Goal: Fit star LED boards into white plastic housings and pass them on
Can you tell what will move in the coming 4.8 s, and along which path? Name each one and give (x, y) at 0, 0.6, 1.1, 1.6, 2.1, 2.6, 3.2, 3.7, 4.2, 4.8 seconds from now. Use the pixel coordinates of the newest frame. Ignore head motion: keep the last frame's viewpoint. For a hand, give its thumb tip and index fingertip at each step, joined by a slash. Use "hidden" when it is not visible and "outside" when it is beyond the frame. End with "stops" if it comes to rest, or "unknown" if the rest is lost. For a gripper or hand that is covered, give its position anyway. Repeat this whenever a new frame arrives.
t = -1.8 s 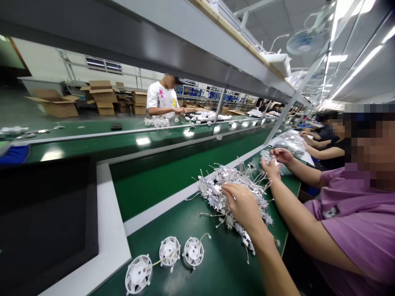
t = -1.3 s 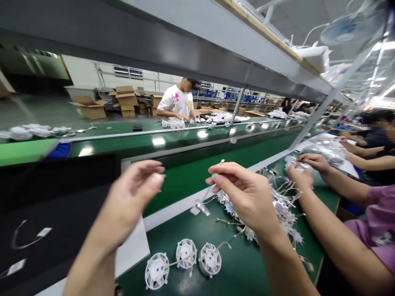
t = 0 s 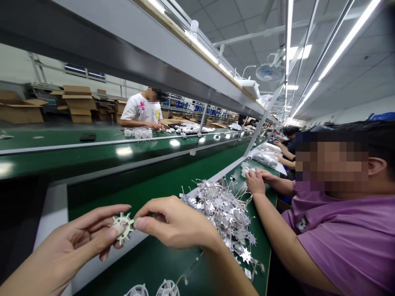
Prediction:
white round plastic housing: outside outside outside outside outside (176, 290) outside outside outside outside
star LED board with wire: (124, 227) (145, 233) outside (191, 274) (186, 264) (191, 259) (177, 291) outside (178, 293) (176, 294)
left hand: (122, 218)/(127, 209) (138, 233)/(143, 217) (145, 253)/(152, 257) outside/(173, 286) (168, 288)/(179, 281) outside/(185, 272) outside/(177, 276) (173, 295)/(181, 283) (174, 288)/(182, 277) (177, 277)/(181, 281)
right hand: (132, 226)/(130, 229) (153, 233)/(154, 245) outside (187, 273)/(183, 283) (185, 263)/(188, 275) (191, 262)/(194, 274) (179, 287)/outside outside outside outside

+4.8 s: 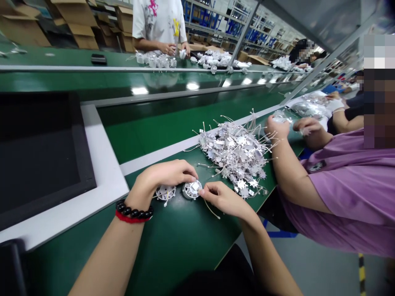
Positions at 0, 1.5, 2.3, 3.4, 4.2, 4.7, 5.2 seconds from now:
left hand: (195, 180)/(198, 183) (194, 183)/(197, 185) (195, 183)/(195, 184) (199, 192)/(200, 186) (199, 192)/(199, 186) (200, 191)/(199, 186) (179, 161)/(175, 159)
right hand: (194, 191)/(211, 199) (204, 197)/(201, 201) (203, 194)/(204, 197) (206, 189)/(207, 199) (206, 189)/(206, 196) (206, 188)/(207, 196) (189, 189)/(182, 175)

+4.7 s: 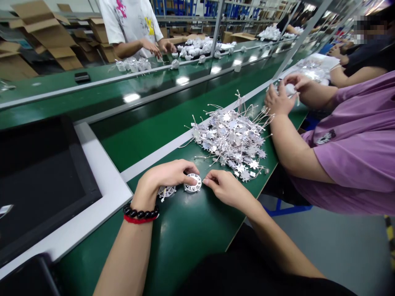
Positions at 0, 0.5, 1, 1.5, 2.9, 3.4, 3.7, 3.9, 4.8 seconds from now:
white round plastic housing: (193, 183) (186, 178) (187, 161) stops
white round plastic housing: (166, 191) (166, 191) (170, 184) (185, 180) stops
star LED board with wire: (193, 182) (186, 176) (187, 159) stops
star LED board with wire: hidden hidden hidden hidden (224, 141) (207, 144) (207, 145) (203, 150) (191, 146)
left hand: (198, 183)/(198, 179) (170, 159)/(169, 157) (172, 170)/(174, 168) (183, 178)/(189, 173) (185, 163)/(183, 165) (202, 167)/(201, 137) (203, 166)/(202, 138) (205, 165)/(205, 139) (187, 137)/(189, 122)
right hand: (205, 179)/(207, 187) (188, 183)/(178, 172) (178, 175)/(174, 176) (202, 172)/(201, 179) (235, 137)/(230, 131) (217, 142)/(211, 140) (225, 135)/(219, 131) (224, 139)/(217, 135) (190, 153)/(196, 159)

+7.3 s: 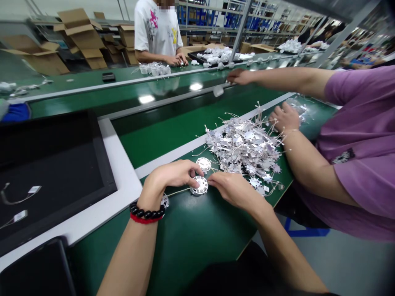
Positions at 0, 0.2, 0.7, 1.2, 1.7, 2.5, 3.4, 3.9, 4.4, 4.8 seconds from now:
white round plastic housing: (199, 186) (199, 186) (197, 187) (197, 185) (198, 186) (201, 186) (202, 187) (210, 190) (222, 195) (225, 195)
star LED board with wire: (199, 184) (199, 184) (197, 185) (197, 184) (198, 184) (199, 185) (200, 186) (207, 188) (217, 193) (216, 194)
left hand: (200, 188)/(203, 180) (202, 186)/(203, 180) (200, 182)/(201, 179) (199, 182)/(200, 179) (198, 181)/(199, 179) (206, 194)/(208, 184) (207, 193)/(209, 183) (213, 196)/(214, 187) (223, 202)/(223, 193) (225, 202)/(224, 192)
right hand: (211, 182)/(209, 187) (214, 183)/(212, 189) (208, 188)/(207, 189) (209, 183)/(208, 188) (209, 180)/(208, 184) (211, 188)/(211, 191) (215, 184)/(209, 188) (225, 191)/(222, 195) (231, 189)/(225, 191) (232, 202)/(231, 204)

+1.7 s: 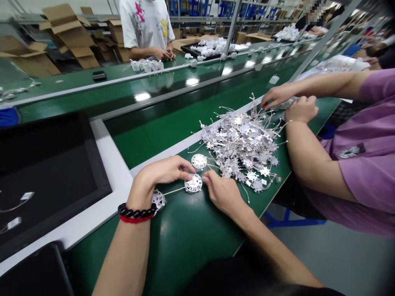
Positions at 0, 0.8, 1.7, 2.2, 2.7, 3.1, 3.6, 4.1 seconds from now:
white round plastic housing: (193, 183) (196, 184) (197, 184) (205, 187) (216, 192) (219, 192) (223, 194) (211, 192)
star LED board with wire: (194, 182) (195, 183) (196, 183) (202, 185) (213, 190) (212, 191) (218, 192) (208, 190)
left hand: (193, 179)/(195, 176) (201, 191)/(204, 181) (202, 191)/(205, 180) (208, 193)/(210, 184) (218, 199)/(220, 189) (221, 199)/(220, 188) (222, 194)/(214, 185) (202, 181)/(190, 179)
right hand: (205, 177)/(204, 181) (207, 185)/(208, 188) (211, 181)/(205, 185) (220, 187)/(219, 192) (227, 185)/(221, 187) (228, 198)/(227, 200) (227, 196)/(228, 194) (206, 199)/(204, 191)

